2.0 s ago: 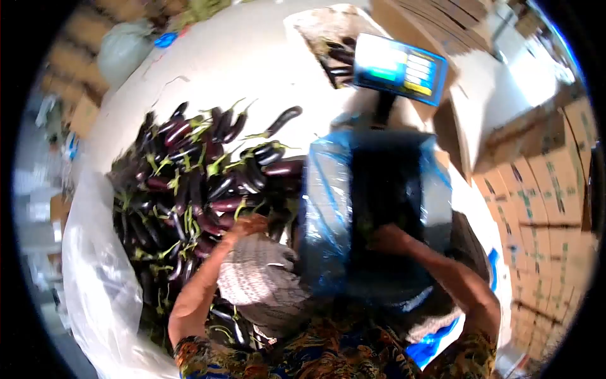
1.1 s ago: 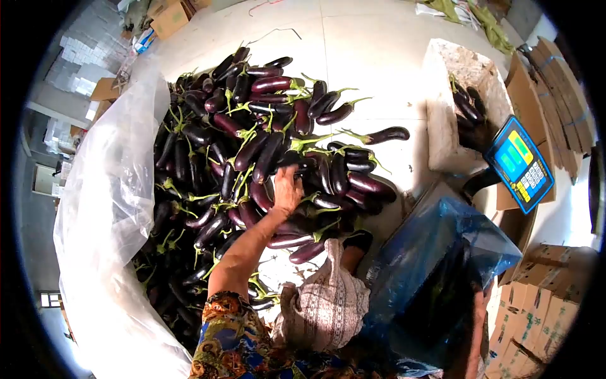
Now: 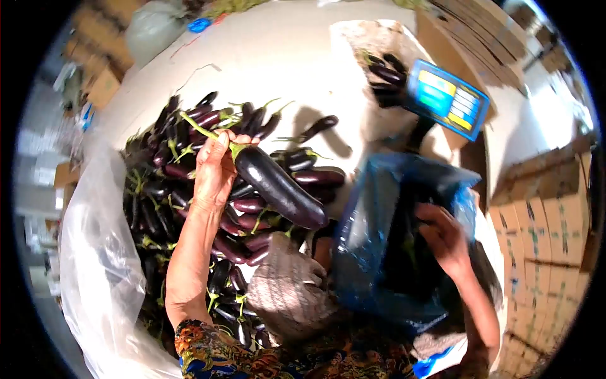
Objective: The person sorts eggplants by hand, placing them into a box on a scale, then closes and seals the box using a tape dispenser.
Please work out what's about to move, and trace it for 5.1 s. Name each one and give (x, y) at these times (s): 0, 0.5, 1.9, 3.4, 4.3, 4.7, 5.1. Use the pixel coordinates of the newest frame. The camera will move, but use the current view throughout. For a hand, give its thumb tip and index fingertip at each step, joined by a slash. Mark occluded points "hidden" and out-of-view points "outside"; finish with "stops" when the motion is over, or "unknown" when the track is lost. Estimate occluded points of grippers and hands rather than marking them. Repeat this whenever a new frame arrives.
plump dark eggplant with long green stem: (278, 186) (418, 265) (441, 249) (429, 218) (426, 219) (426, 219) hidden
left hand: (223, 133)/(233, 137) (409, 200)/(407, 199) (451, 252)/(431, 207) (412, 263)/(421, 257) (401, 297)/(394, 293) (411, 290)/(408, 285) (403, 281)/(405, 276)
right hand: (423, 230)/(421, 214) (425, 314)/(404, 272) (505, 246)/(497, 231) (420, 298)/(422, 286) (417, 276)/(414, 273) (424, 278)/(421, 273) (426, 277)/(422, 277)

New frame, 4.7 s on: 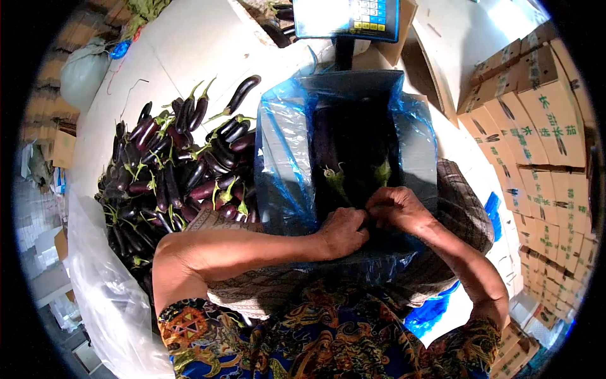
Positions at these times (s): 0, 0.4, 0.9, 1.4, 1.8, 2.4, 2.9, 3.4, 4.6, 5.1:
long glossy dark eggplant: hidden hidden hidden (170, 184) (183, 174) (214, 105) (280, 112) (201, 135) (218, 166) (218, 166)
left hand: (365, 230)/(362, 225) (363, 221)/(366, 214) (175, 146)/(184, 142) (198, 182)/(192, 170) (191, 177)/(178, 168) (200, 100)/(212, 94) (274, 120)/(279, 98) (200, 132)/(200, 126) (318, 169)/(329, 146) (342, 183)/(348, 176)
right hand: (375, 213)/(369, 208) (384, 211)/(380, 212) (372, 211)/(369, 212) (372, 214)/(364, 208) (356, 193)/(347, 186) (374, 192)/(367, 180) (370, 187)/(365, 176) (364, 183)/(359, 173) (351, 177)/(353, 163) (375, 184)/(366, 163)

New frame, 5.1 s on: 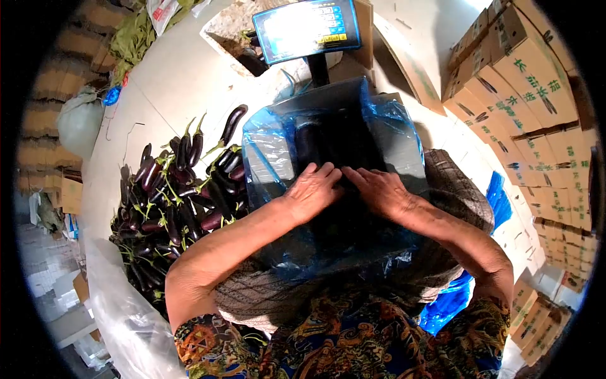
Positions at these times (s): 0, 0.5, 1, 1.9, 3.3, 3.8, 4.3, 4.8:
blue plastic liner bag: (335, 183) (335, 183) (335, 183) (335, 183) (337, 178) (341, 191) (340, 193) (348, 207)
left hand: (330, 194)/(336, 186) (330, 199)/(335, 196) (323, 197)/(327, 192) (334, 196)/(346, 187) (261, 116)/(261, 114) (280, 195)/(290, 190) (272, 177)/(263, 167) (359, 242)/(352, 238)
right hand: (362, 190)/(350, 171) (361, 187)/(356, 178) (358, 196)/(351, 179) (360, 203)/(356, 196) (374, 95)/(377, 94) (404, 172)/(399, 162) (414, 174)/(422, 159) (403, 202)/(408, 190)

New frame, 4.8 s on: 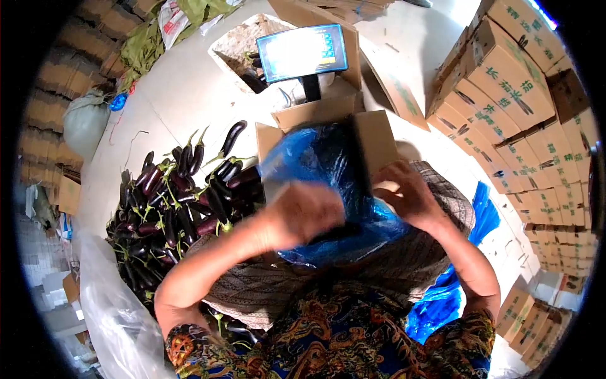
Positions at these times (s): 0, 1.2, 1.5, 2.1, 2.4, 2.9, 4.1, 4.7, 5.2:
blue plastic liner bag: (329, 194) (316, 180) (309, 172) (334, 178) (339, 174) (332, 178) (335, 174) (340, 182) (332, 177)
left hand: (337, 218)/(331, 216) (350, 180)/(353, 178) (347, 178)/(356, 154) (292, 186)/(305, 173) (351, 166)/(356, 157) (302, 168)/(310, 159) (389, 228)/(399, 212) (333, 168)/(342, 161) (331, 199)/(332, 200)
right hand: (378, 191)/(382, 182) (352, 226)/(347, 191) (345, 194)/(339, 180) (356, 190)/(349, 187) (356, 182)/(348, 176) (356, 182)/(345, 176) (329, 195)/(329, 195) (336, 207)/(330, 197) (333, 168)/(327, 164)

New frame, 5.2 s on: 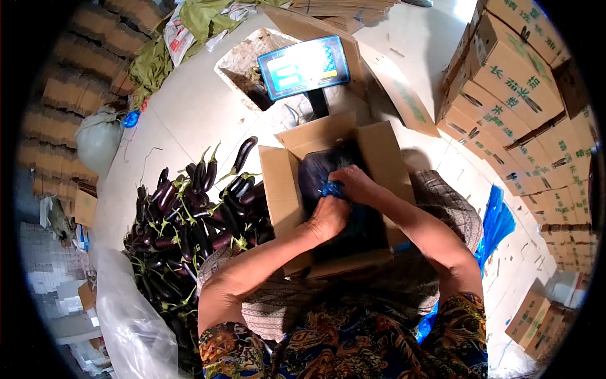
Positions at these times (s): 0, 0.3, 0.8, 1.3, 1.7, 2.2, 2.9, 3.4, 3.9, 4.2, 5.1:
brown cardboard box: (339, 197) (339, 197) (339, 197) (339, 197) (339, 197) (339, 197) (338, 203) (336, 198) (339, 199) (334, 201) (324, 192)
left hand: (339, 216)/(339, 217) (342, 211)/(340, 209) (335, 196)/(335, 188) (329, 199)/(333, 191) (331, 180)/(327, 179) (301, 138)/(302, 126) (329, 198)/(318, 169) (334, 226)/(329, 176) (336, 226)/(331, 180) (336, 227)/(330, 183) (278, 160)/(279, 162)
right hand: (339, 184)/(333, 181) (340, 182)/(331, 175) (351, 202)/(343, 180) (345, 205)/(342, 196) (348, 198)/(342, 186) (348, 211)/(345, 205) (375, 272)/(367, 252) (366, 225)/(366, 193) (391, 228)/(394, 222) (375, 215)/(384, 184) (343, 236)/(332, 214)

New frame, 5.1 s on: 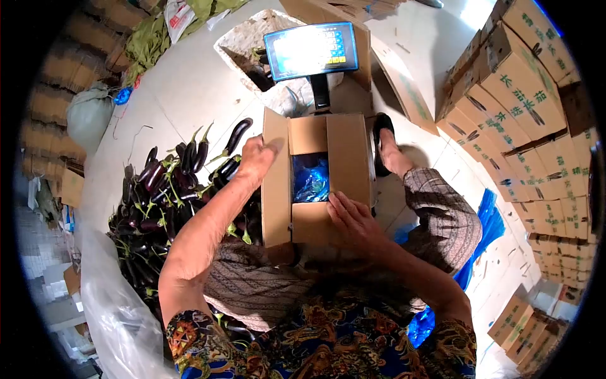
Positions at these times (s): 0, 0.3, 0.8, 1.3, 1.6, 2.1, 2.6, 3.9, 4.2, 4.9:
brown cardboard box: (325, 180) (328, 172) (326, 172) (328, 174) (327, 174) (328, 176) (334, 166) (323, 168) stops
yellow tape dispenser: hidden hidden hidden hidden (405, 174) (420, 181) (428, 184) (348, 147) (341, 154) (338, 152)
left hand: (280, 142)/(280, 145) (316, 133)/(283, 107) (333, 154)/(323, 122) (333, 128)/(327, 106) (331, 129)/(324, 109) (329, 123)/(325, 106) (325, 118)/(325, 105) (285, 135)/(298, 134) (302, 141)/(306, 142) (296, 151)/(306, 150)
right hand: (342, 228)/(333, 204) (334, 233)/(331, 199) (332, 231)/(336, 192) (331, 236)/(337, 195) (358, 214)/(338, 188) (347, 164)/(339, 112) (424, 187)/(433, 171) (340, 169)/(342, 130) (344, 172)/(340, 135) (335, 178)/(335, 141)

